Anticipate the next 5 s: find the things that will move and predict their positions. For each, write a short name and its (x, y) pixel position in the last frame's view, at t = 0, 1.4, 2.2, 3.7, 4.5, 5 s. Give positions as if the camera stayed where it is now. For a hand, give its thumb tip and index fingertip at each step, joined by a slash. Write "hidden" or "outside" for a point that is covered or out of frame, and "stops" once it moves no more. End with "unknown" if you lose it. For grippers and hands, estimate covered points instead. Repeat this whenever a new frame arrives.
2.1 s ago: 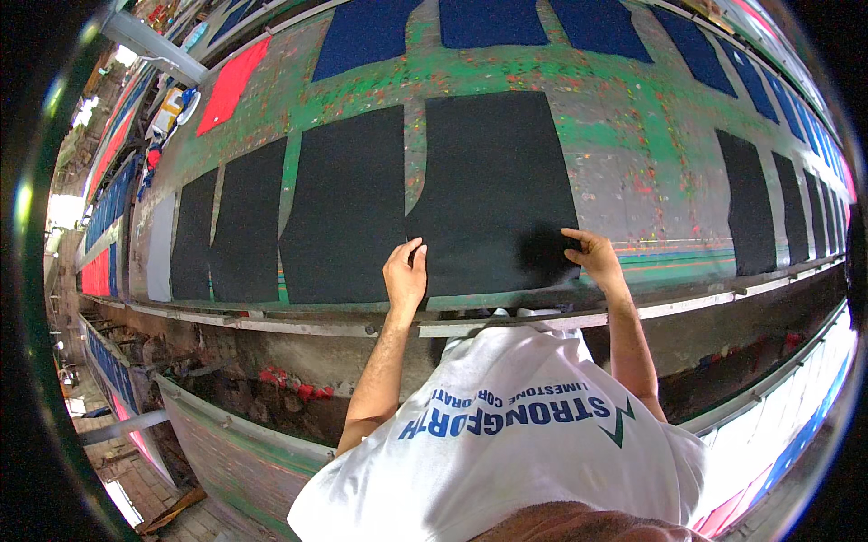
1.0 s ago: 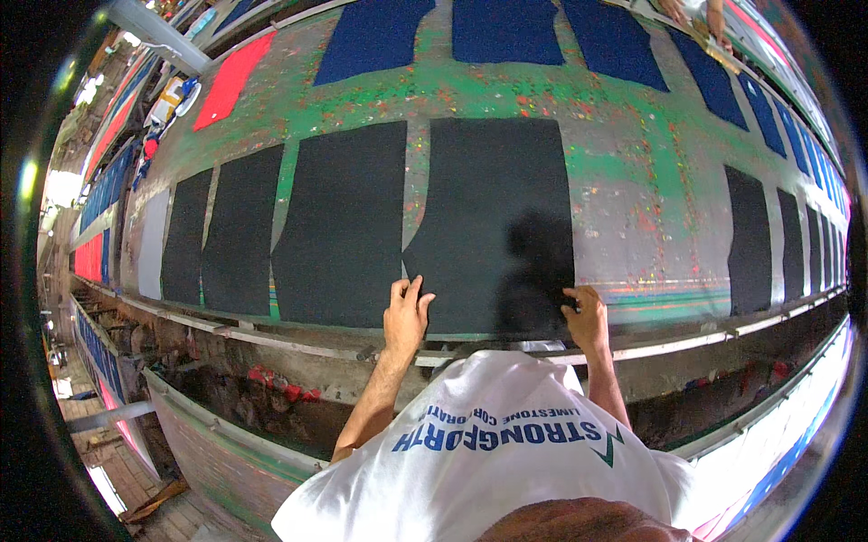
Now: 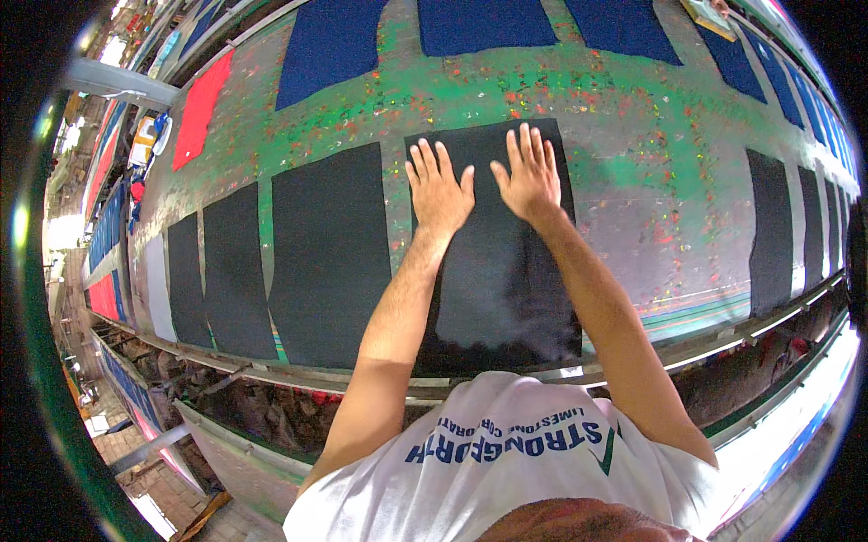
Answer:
black fabric panel: (769, 230) (769, 230) (769, 230) (737, 234) (760, 234) (773, 259)
left hand: (469, 170)/(437, 144) (498, 309)/(476, 272) (577, 351)/(582, 308) (723, 299)/(713, 300) (741, 268)/(733, 259) (773, 289)/(776, 281)
right hand: (495, 165)/(514, 131) (543, 377)/(535, 363) (642, 354)/(638, 344) (775, 272)/(781, 270) (791, 266)/(790, 259) (813, 269)/(812, 258)

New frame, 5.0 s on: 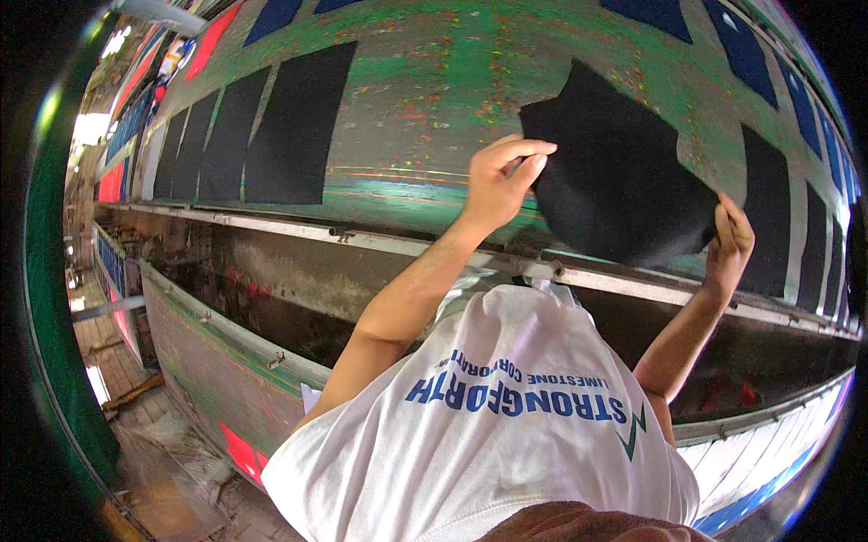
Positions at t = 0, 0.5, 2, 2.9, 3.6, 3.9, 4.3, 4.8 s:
black fabric panel: (617, 169) (417, 157) (420, 119) (422, 131) (423, 131) (431, 126) (443, 133) (427, 118)
left hand: (543, 161)/(549, 150) (285, 114)/(292, 101) (356, 171)/(358, 166) (356, 170)/(356, 164) (354, 180)/(351, 170) (357, 185)/(354, 175) (357, 194)/(353, 183) (384, 56)/(381, 49)
right hand: (718, 210)/(719, 195) (603, 144)/(617, 114) (493, 203)/(502, 164) (494, 206)/(499, 165) (486, 218)/(494, 176) (488, 216)/(497, 178) (488, 219)/(494, 189) (506, 81)/(513, 77)

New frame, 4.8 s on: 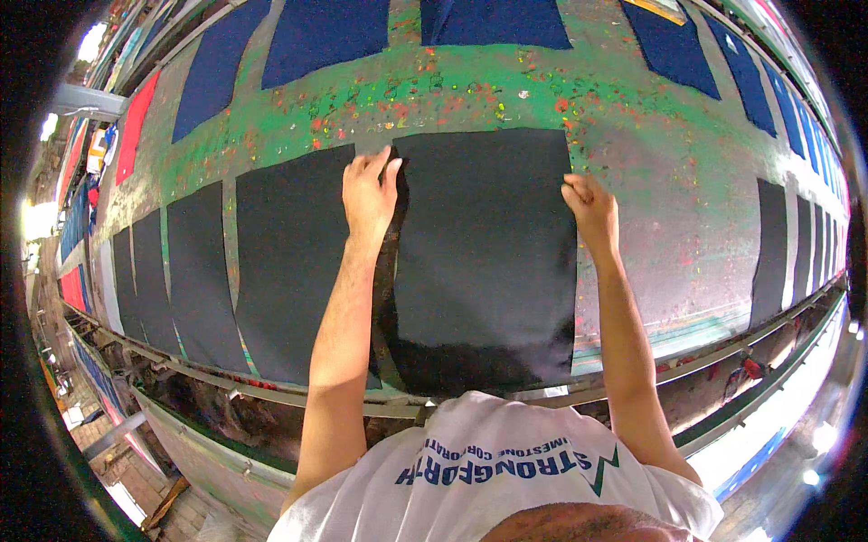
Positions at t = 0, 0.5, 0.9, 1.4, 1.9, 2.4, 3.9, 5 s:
left hand: (398, 163)/(388, 150) (403, 142)/(398, 141) (421, 153)/(430, 128) (478, 180)/(450, 145) (448, 319)/(420, 282) (466, 346)/(464, 307) (542, 305)/(540, 271) (737, 299)/(729, 303)
right hand: (565, 191)/(569, 180) (563, 151)/(566, 143) (534, 162)/(541, 141) (515, 150)/(547, 125) (502, 289)/(514, 249) (511, 392)/(502, 366) (694, 353)/(693, 336) (772, 281)/(775, 281)

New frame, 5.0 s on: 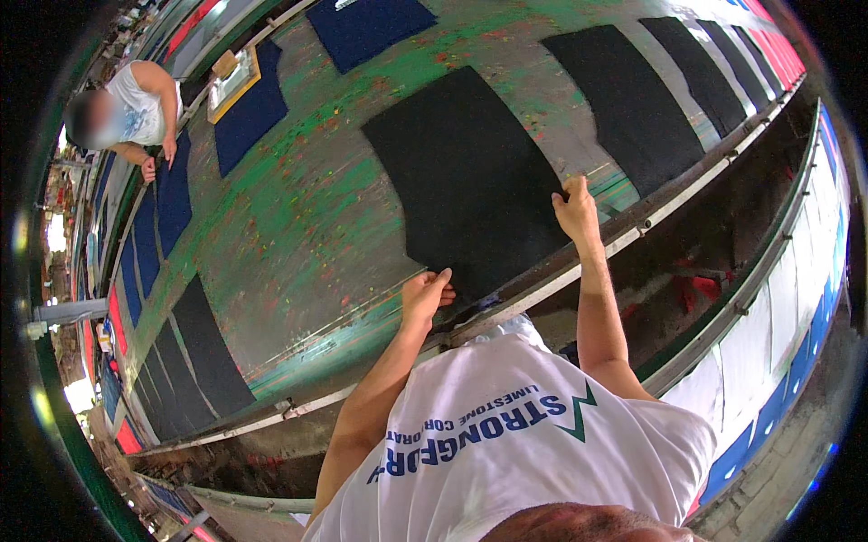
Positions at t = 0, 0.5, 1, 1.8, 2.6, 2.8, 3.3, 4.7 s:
black fabric panel: (468, 183) (461, 178) (310, 373) (190, 228) (271, 292) (274, 295) (279, 296) (292, 291)
left hand: (450, 270)/(445, 281) (423, 244)/(421, 234) (239, 412)/(233, 406) (122, 271)/(123, 264) (258, 346)/(257, 340) (264, 350)/(263, 345) (273, 356)/(271, 352) (286, 374)/(278, 368)
right hand: (556, 191)/(566, 185) (541, 191)/(533, 183) (483, 269)/(474, 250) (194, 177)/(184, 152) (347, 306)/(339, 281) (354, 322)/(345, 293) (362, 327)/(350, 298) (368, 346)/(355, 320)

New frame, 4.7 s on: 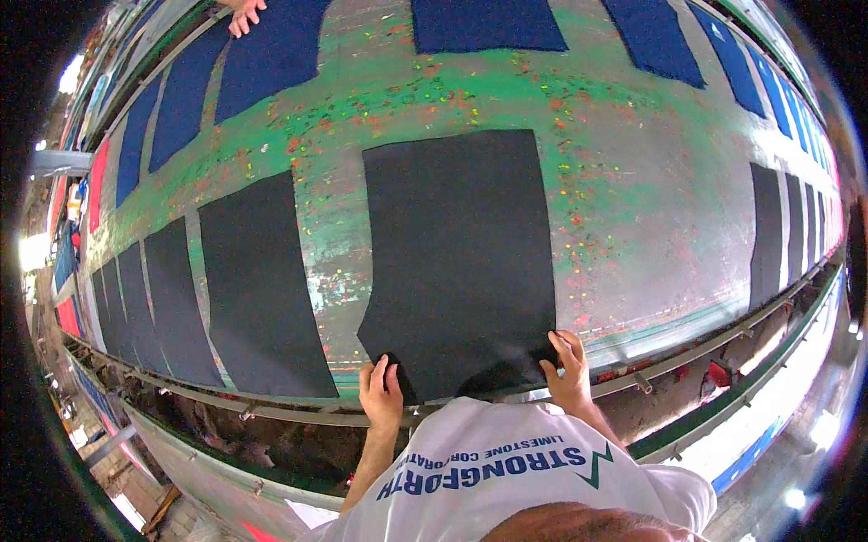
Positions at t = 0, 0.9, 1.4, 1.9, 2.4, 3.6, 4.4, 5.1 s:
left hand: (394, 367)/(384, 357) (399, 366)/(390, 351) (459, 293)/(447, 256) (431, 156)/(403, 126) (441, 312)/(407, 280) (540, 378)/(560, 349) (534, 317)/(506, 291) (548, 305)/(513, 286)
right hand: (546, 364)/(551, 335) (550, 357)/(549, 342) (464, 291)/(455, 259) (460, 153)/(480, 118) (484, 288)/(509, 248) (612, 368)/(623, 349) (655, 351)/(658, 331) (708, 321)/(706, 301)

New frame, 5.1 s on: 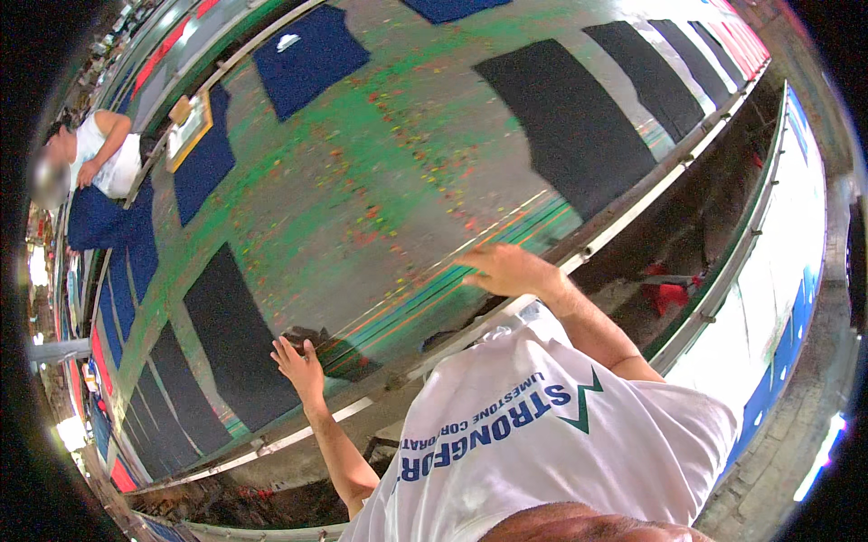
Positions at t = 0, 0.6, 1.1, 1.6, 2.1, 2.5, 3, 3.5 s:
black fabric panel: (570, 125) (554, 134) (551, 125) (558, 109) (559, 156) (510, 264) (332, 288) (241, 213)
left hand: (305, 341)/(280, 337) (549, 223)/(547, 224) (569, 194)/(562, 207) (567, 173)/(564, 167) (535, 202)/(534, 187) (431, 344)/(428, 330) (198, 310)/(195, 302) (160, 284)/(160, 278)
right hand: (468, 280)/(459, 259) (629, 145)/(639, 132) (613, 130)/(619, 124) (612, 100)/(605, 95) (635, 107)/(625, 100) (619, 156)/(610, 146) (349, 166)/(340, 152) (290, 153)/(280, 131)

